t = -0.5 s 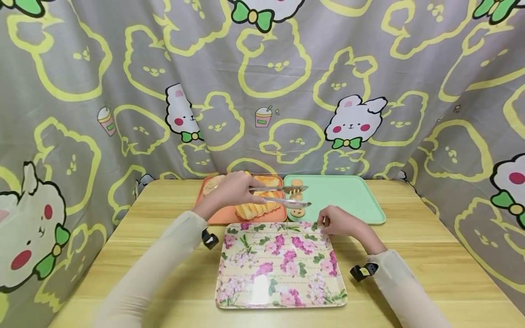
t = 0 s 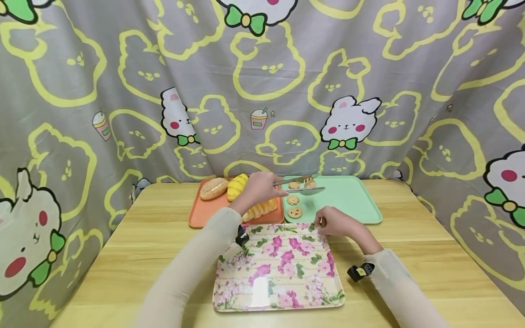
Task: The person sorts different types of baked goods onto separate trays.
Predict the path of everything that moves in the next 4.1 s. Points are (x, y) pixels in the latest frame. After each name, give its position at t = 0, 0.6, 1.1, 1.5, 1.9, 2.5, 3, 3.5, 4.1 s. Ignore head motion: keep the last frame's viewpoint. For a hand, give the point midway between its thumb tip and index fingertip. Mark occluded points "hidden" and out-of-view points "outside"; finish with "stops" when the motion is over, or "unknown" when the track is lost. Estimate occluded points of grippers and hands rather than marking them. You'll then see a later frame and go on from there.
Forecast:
metal tongs: (294, 186) (294, 189) (292, 193) (293, 193) (281, 184) (219, 172) (176, 185) (164, 196) (170, 201)
round chocolate chip cookie: (309, 184) (308, 187) (306, 193) stops
left hand: (288, 189) (291, 196) (291, 199) (291, 197) (279, 185) (216, 177) (169, 192) (156, 208) (163, 214)

